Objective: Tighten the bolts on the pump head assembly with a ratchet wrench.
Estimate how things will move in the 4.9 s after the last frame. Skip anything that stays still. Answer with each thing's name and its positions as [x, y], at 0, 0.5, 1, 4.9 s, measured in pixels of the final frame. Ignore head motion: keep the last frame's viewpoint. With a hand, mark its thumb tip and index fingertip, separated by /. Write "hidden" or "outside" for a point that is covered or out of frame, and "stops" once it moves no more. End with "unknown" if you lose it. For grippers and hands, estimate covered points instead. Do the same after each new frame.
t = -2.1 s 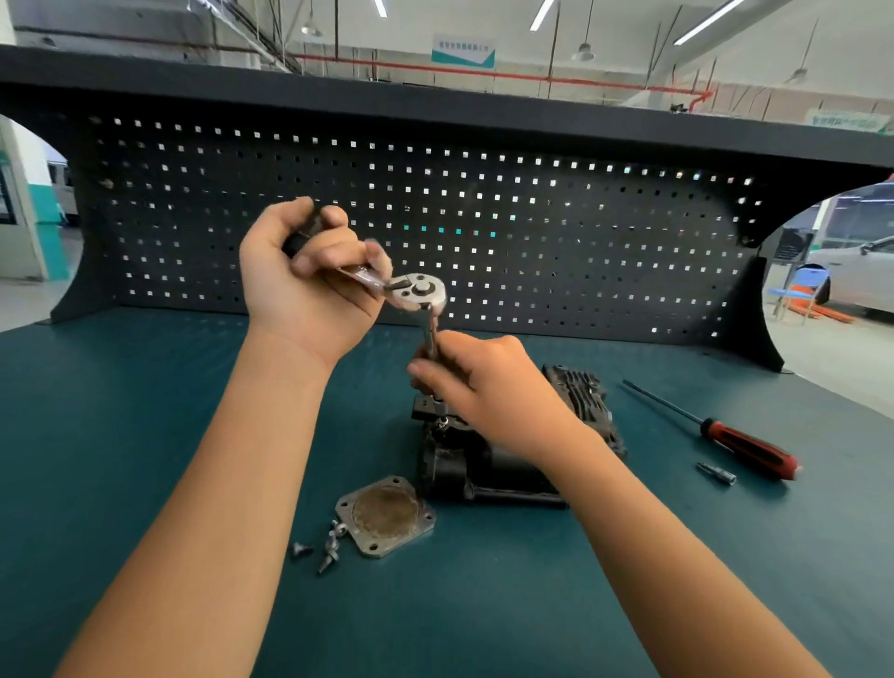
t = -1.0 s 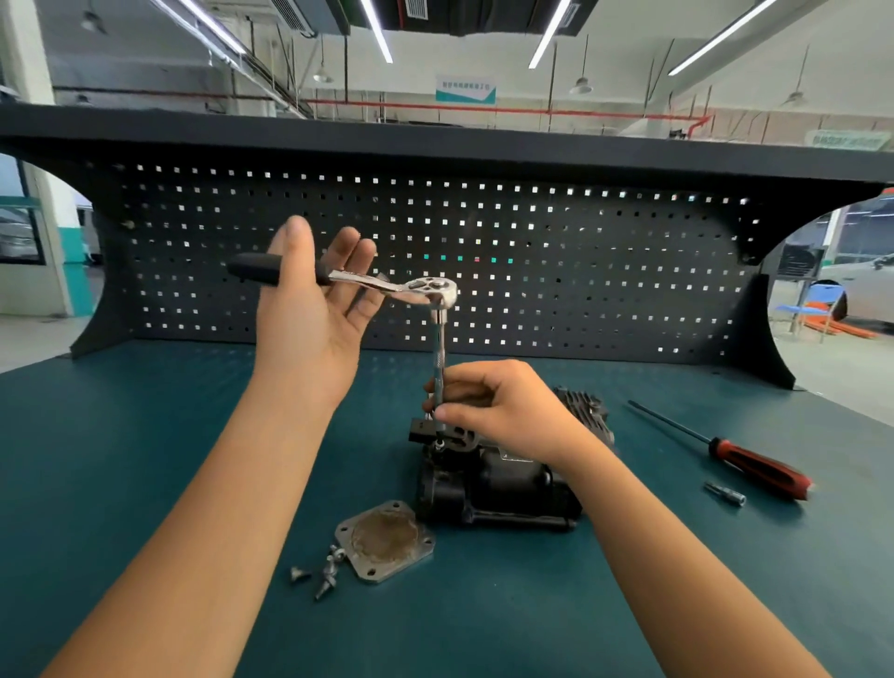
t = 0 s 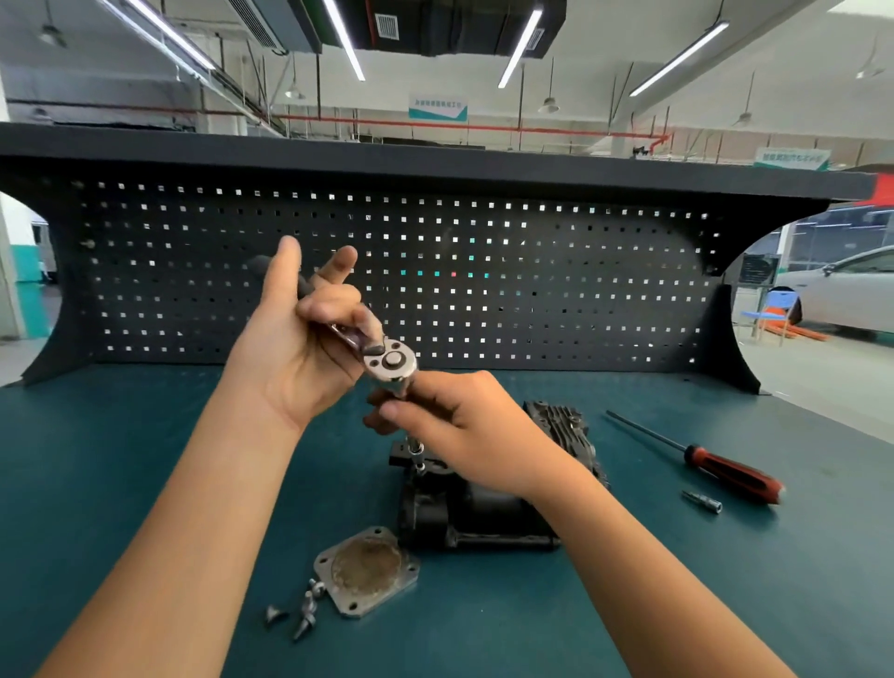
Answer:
ratchet wrench with black handle and extension bar: [358, 341] [452, 400] [371, 315] [445, 346]
left hand: [288, 233]/[351, 251] [564, 367]/[533, 398] [271, 233]/[334, 260] [411, 308]/[445, 355]

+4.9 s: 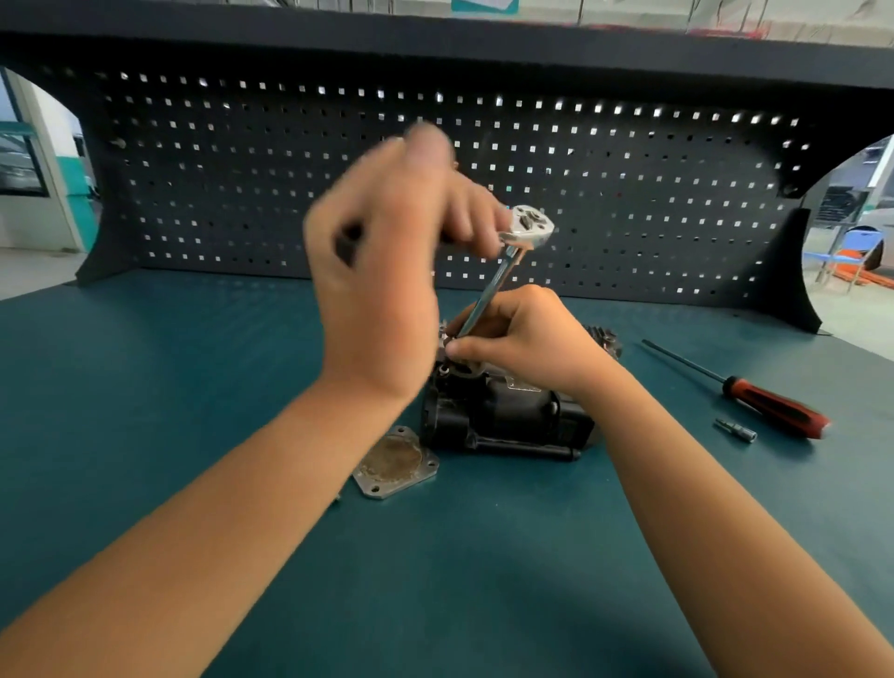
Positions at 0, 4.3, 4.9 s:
ratchet wrench with black handle and extension bar: [475, 231] [378, 202] [371, 216]
left hand: [437, 152]/[474, 216] [254, 156]/[331, 172] [234, 152]/[313, 164]
right hand: [444, 350]/[445, 339] [415, 281]/[406, 271] [410, 294]/[407, 297]

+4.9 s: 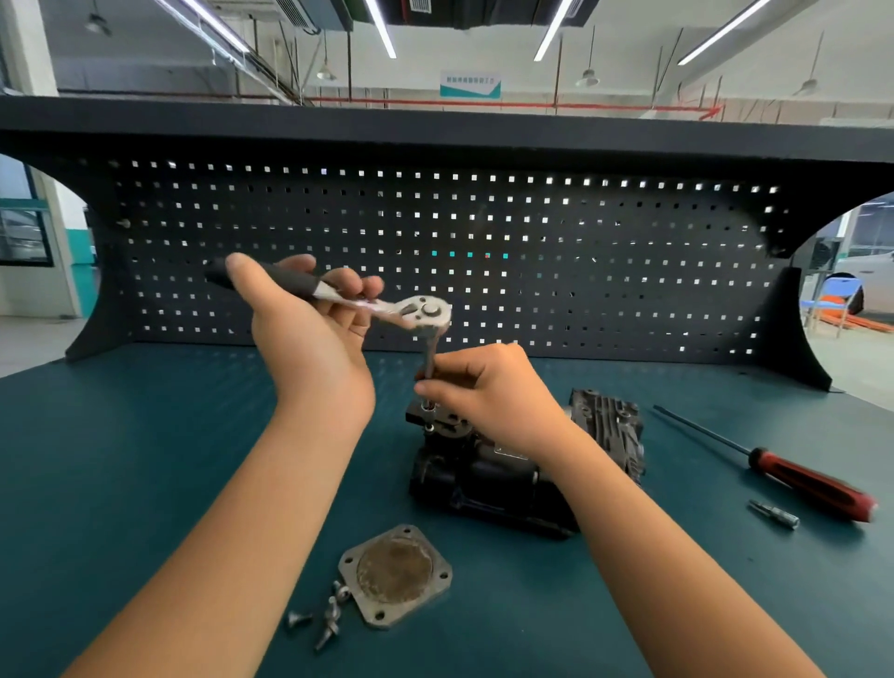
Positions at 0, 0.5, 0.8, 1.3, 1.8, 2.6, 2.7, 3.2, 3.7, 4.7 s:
ratchet wrench with black handle and extension bar: [377, 306] [449, 331] [375, 299] [355, 318] [358, 314] [348, 318] [359, 305] [408, 320] [352, 319] [344, 329]
left hand: [236, 252]/[318, 261] [489, 326]/[497, 328] [281, 258]/[347, 280] [281, 243]/[327, 260] [300, 241]/[340, 262] [301, 257]/[331, 268] [349, 237]/[379, 252] [382, 234]/[402, 256] [346, 234]/[383, 252] [287, 274]/[320, 270]
right hand: [417, 382]/[414, 384] [433, 367]/[444, 391] [430, 371]/[407, 355] [415, 388]/[397, 380] [406, 385]/[419, 402] [450, 482]/[457, 395] [449, 482]/[458, 394] [450, 482]/[461, 394] [450, 482]/[459, 395] [413, 412]/[424, 353]

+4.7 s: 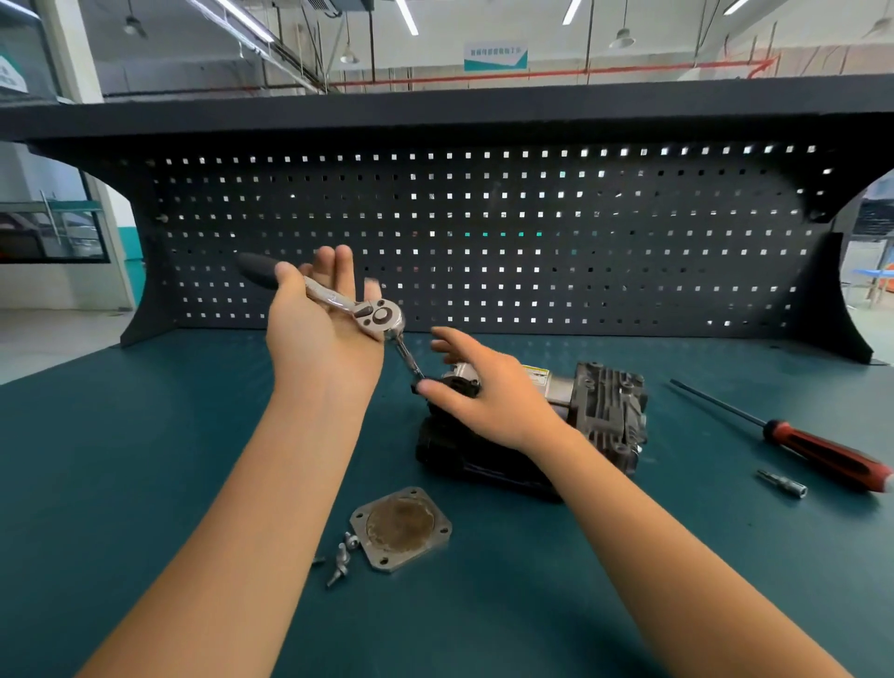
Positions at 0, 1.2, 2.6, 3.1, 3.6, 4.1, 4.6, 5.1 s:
ratchet wrench with black handle and extension bar: [344, 305] [357, 288] [382, 274] [370, 313] [384, 275] [357, 323] [371, 288] [366, 274]
left hand: [290, 256]/[318, 251] [284, 250]/[302, 257] [323, 213]/[342, 229] [307, 299]/[325, 317] [317, 216]/[338, 232] [275, 268]/[304, 293] [308, 255]/[329, 285] [318, 227]/[334, 243]
right hand: [413, 381]/[425, 328] [387, 313]/[425, 360] [397, 333]/[430, 362] [400, 327]/[423, 362] [407, 327]/[416, 371] [382, 341]/[408, 383] [384, 309]/[418, 337] [384, 312]/[416, 340]

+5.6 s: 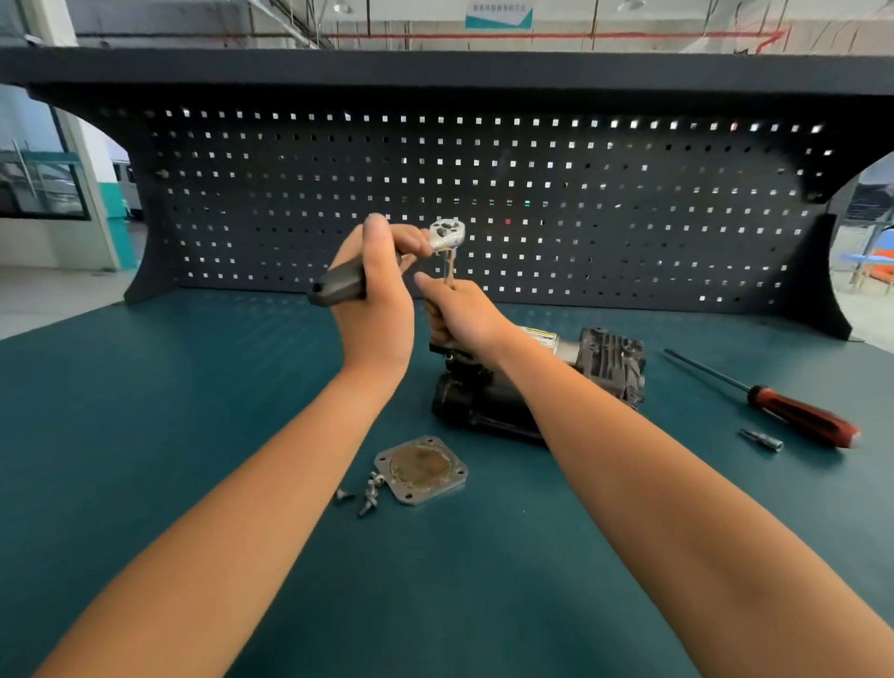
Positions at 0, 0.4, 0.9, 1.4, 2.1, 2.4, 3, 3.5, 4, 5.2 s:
ratchet wrench with black handle and extension bar: [411, 254] [408, 236] [400, 257] [416, 236] [452, 280] [387, 248] [402, 189] [422, 221] [427, 227] [424, 243]
left hand: [374, 215]/[422, 246] [341, 192]/[369, 215] [398, 239]/[410, 250] [365, 198]/[378, 223] [474, 261]/[491, 275] [352, 216]/[367, 248] [354, 141]/[376, 186] [383, 186]/[396, 218] [386, 196]/[399, 225] [398, 221]/[409, 247]
right hand: [415, 275]/[440, 303] [422, 279]/[448, 305] [411, 286]/[423, 304] [427, 286]/[449, 307] [433, 289]/[428, 315] [418, 284]/[432, 316] [420, 232]/[450, 260] [444, 267]/[475, 281] [448, 275]/[479, 292] [446, 275]/[480, 300]

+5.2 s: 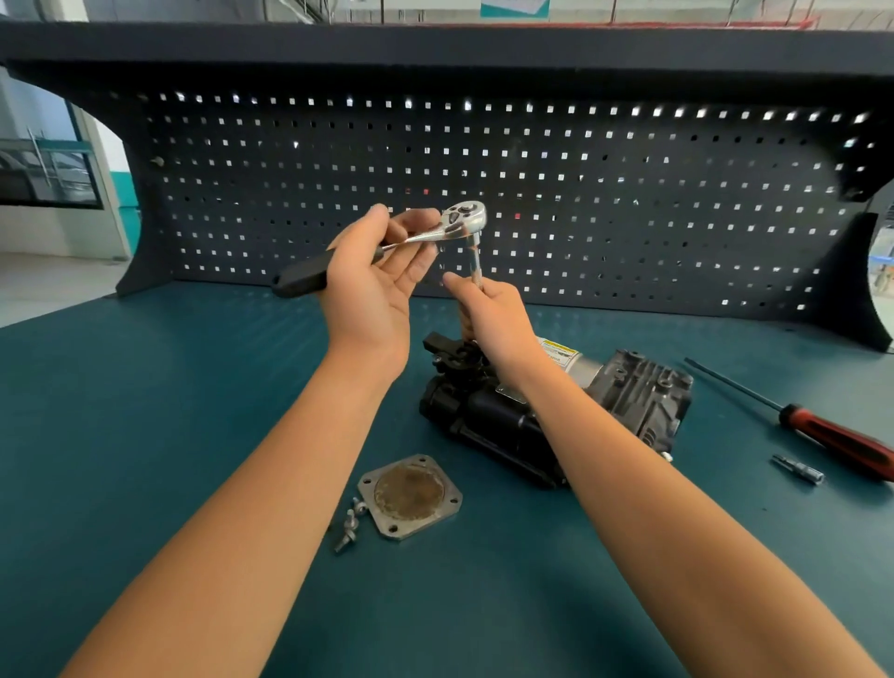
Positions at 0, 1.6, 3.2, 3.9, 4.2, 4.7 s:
ratchet wrench with black handle and extension bar: [416, 239] [420, 219] [269, 272] [277, 421] [269, 432] [269, 432]
black and silver air compressor pump assembly: [553, 411] [553, 411] [553, 411] [553, 411] [557, 414] [574, 434]
left hand: [384, 212]/[394, 244] [378, 189]/[383, 210] [313, 236]/[303, 261] [337, 414]/[338, 395] [474, 412]/[462, 363] [526, 484]/[529, 398]
right hand: [443, 275]/[480, 304] [446, 284]/[482, 306] [618, 506]/[694, 353] [642, 450]/[696, 378] [663, 404]/[679, 400] [685, 416]/[709, 452]

